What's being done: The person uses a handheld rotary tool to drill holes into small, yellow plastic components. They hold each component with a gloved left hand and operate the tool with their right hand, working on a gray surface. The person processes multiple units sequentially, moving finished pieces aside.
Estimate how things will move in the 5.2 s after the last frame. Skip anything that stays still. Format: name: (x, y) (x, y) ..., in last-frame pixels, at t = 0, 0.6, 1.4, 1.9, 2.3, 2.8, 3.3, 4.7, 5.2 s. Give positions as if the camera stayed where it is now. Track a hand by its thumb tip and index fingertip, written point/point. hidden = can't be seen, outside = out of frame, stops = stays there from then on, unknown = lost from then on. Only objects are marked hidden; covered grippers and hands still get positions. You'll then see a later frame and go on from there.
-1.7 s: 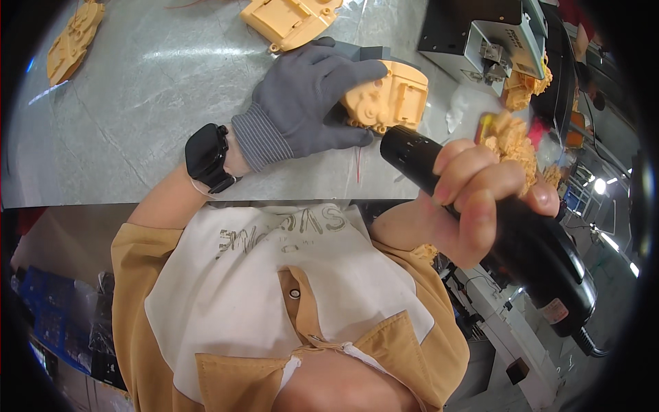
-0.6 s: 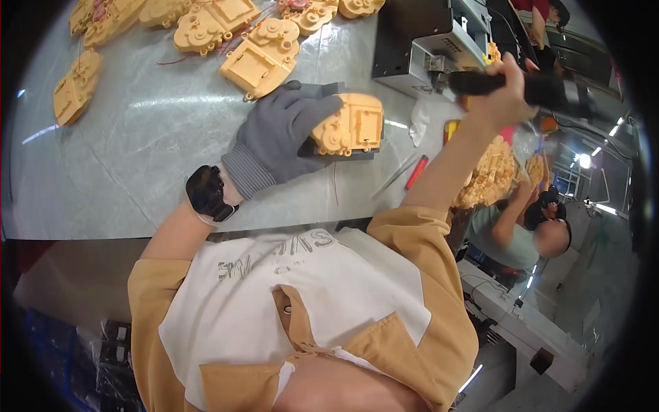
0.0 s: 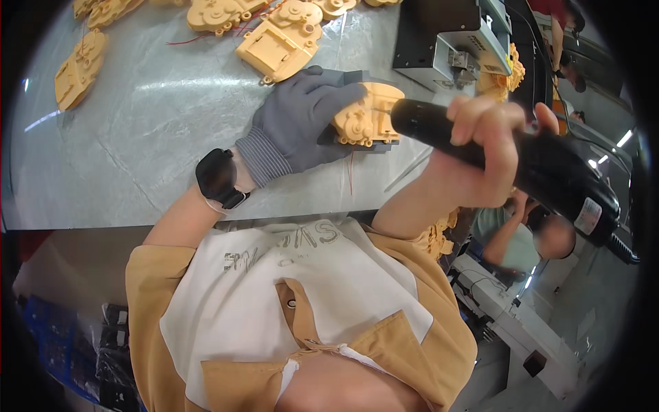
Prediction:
black electric screwdriver: (510, 157) (506, 118) (507, 112) (502, 93) (498, 87) (498, 79) (497, 87) (494, 185) (476, 169)
yellow plastic gearbox housing: (369, 114) (365, 115) (367, 115) (366, 114) (366, 112) (368, 115) (367, 113) (110, 228) hidden
left hand: (340, 143)/(360, 86) (342, 142)/(357, 79) (342, 142)/(357, 81) (342, 140)/(360, 80) (341, 135)/(361, 78) (346, 138)/(365, 76) (343, 137)/(362, 79) (88, 257)/(89, 208) (55, 249)/(50, 254)
right hand: (499, 136)/(541, 102) (492, 86)/(526, 64) (488, 74)/(523, 60) (460, 55)/(500, 43) (448, 48)/(491, 37) (445, 40)/(490, 22) (453, 55)/(495, 34) (522, 196)/(525, 160) (475, 153)/(493, 137)

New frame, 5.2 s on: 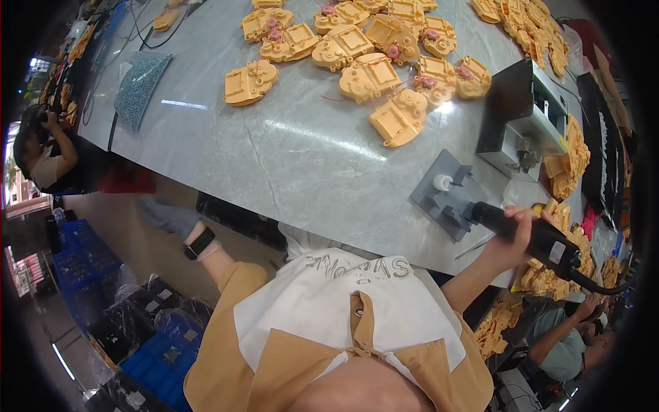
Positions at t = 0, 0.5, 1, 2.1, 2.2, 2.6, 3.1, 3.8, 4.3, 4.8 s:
black electric screwdriver: (527, 236) (527, 282) (518, 256) (539, 263) (563, 249) (573, 168) (540, 243) (530, 225) (590, 177) (559, 234)
yellow plastic gearbox housing: (250, 82) (276, 108) (464, 190) (448, 184) (440, 177) (438, 184) stops
gray plastic holding fixture: (451, 195) (451, 195) (451, 195) (437, 186) (435, 181) (439, 187) stops
left hand: (157, 195)/(148, 196) (280, 90)/(279, 70) (453, 183)/(467, 159) (432, 209)/(463, 168) (427, 203)/(451, 157) (420, 209)/(440, 165) (420, 208)/(444, 162) (423, 207)/(444, 161) (416, 206)/(441, 160) (416, 203)/(439, 158)
right hand: (526, 220)/(544, 208) (533, 267)/(546, 265) (519, 241)/(532, 237) (546, 252)/(561, 243) (571, 233)/(585, 227) (582, 142)/(586, 141) (529, 236)/(552, 206) (504, 206)/(525, 185) (590, 151)/(599, 149) (565, 217)/(582, 202)

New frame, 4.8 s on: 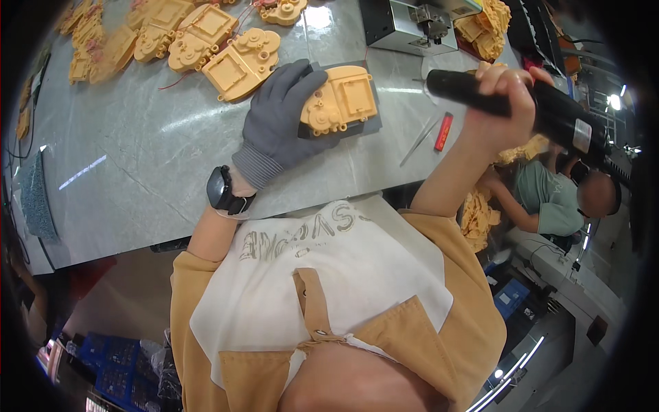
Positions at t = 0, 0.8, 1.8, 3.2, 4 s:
black electric screwdriver: (518, 106) (512, 141) (451, 125) (447, 99) (554, 136)
yellow plastic gearbox housing: (338, 100) (336, 98) (349, 97) (341, 88) (321, 93)
left hand: (325, 133)/(323, 73) (325, 132)/(320, 70) (337, 135)/(331, 73) (340, 131)/(325, 70) (414, 181)/(424, 146)
right hand: (519, 84)/(533, 62) (518, 139)/(542, 94) (403, 114)/(426, 56) (344, 108)/(381, 66) (560, 117)/(574, 110)

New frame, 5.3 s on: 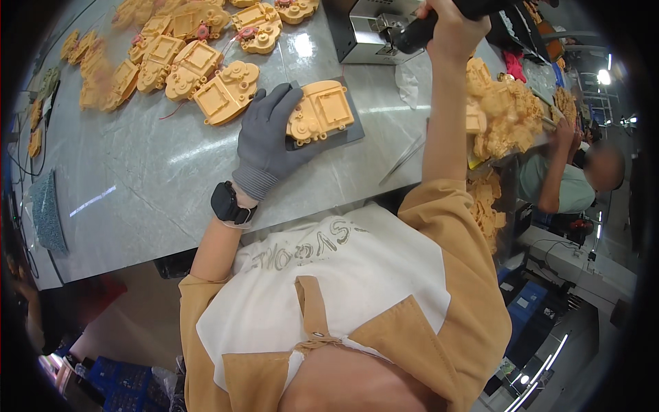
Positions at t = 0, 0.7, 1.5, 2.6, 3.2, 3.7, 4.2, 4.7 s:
black electric screwdriver: (453, 12) (394, 31) (333, 42) (471, 140) (483, 142) (486, 166) (478, 163) (447, 142)
yellow plastic gearbox housing: (319, 111) (325, 113) (334, 115) (156, 163) hidden hidden hidden hidden
yellow plastic gearbox housing: (227, 93) (227, 93) (227, 93) (227, 93) (227, 93) (253, 124) (267, 140) (348, 181)
left hand: (318, 142)/(300, 89) (320, 142)/(293, 88) (323, 142)/(299, 88) (132, 173)/(158, 141) (126, 243)/(103, 237) (251, 133)/(220, 107) (264, 155)/(256, 118) (367, 192)/(356, 143)
right hand: outside (334, 28)/outside (296, 32)/(309, 1) (485, 122)/(493, 103) (488, 122)/(495, 102) (495, 151)/(502, 134) (483, 147)/(490, 127) (443, 127)/(451, 107)

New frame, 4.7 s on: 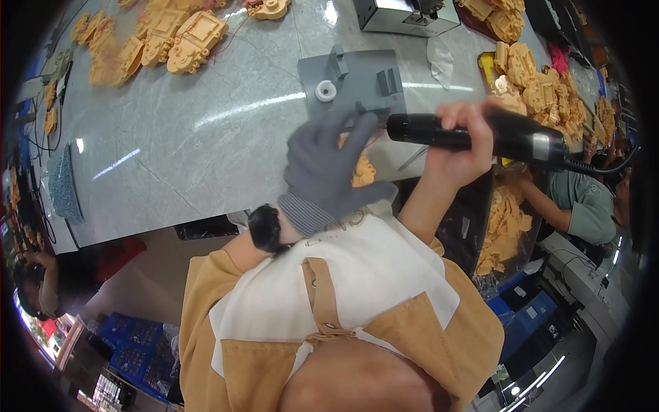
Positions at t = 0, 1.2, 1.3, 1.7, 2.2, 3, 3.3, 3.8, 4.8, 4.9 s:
black electric screwdriver: (479, 134) (504, 162) (507, 164) (504, 158) (498, 149) outside outside (501, 82) (457, 50) (459, 47)
yellow plastic gearbox housing: (357, 165) (367, 92) (370, 89) (367, 88) (366, 74) (344, 79) (337, 78) stops
left hand: (381, 178)/(372, 121) (353, 121)/(371, 74) (358, 114)/(373, 72) (361, 112)/(368, 74) (368, 104)/(383, 62) (367, 114)/(360, 46) (340, 116)/(304, 47) (333, 117)/(314, 55) (334, 113)/(316, 58) (336, 112)/(316, 58)
right hand: (475, 115)/(488, 91) (512, 148)/(522, 124) (514, 150)/(525, 126) unknown

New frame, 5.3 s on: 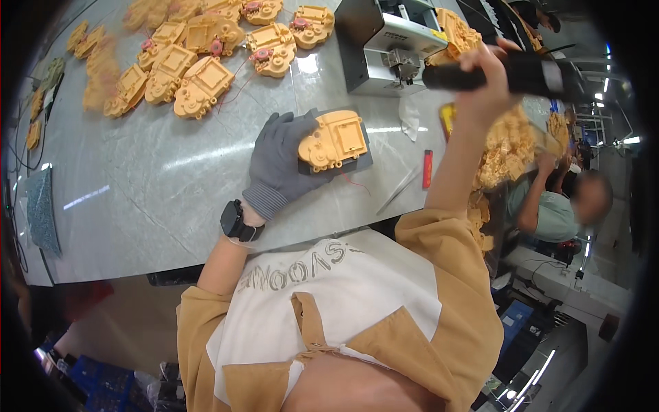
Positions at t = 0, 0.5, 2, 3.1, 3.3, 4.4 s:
black electric screwdriver: (499, 75) (502, 87) (487, 86) (484, 99) (523, 126) (463, 71)
left hand: (328, 171)/(316, 124) (328, 172)/(315, 123) (319, 167)/(306, 126) stops
right hand: (483, 55)/(501, 44) (475, 58)/(493, 52) (475, 59)/(486, 59) (475, 72)/(495, 76) (512, 86)/(533, 90) (469, 46)/(473, 49)

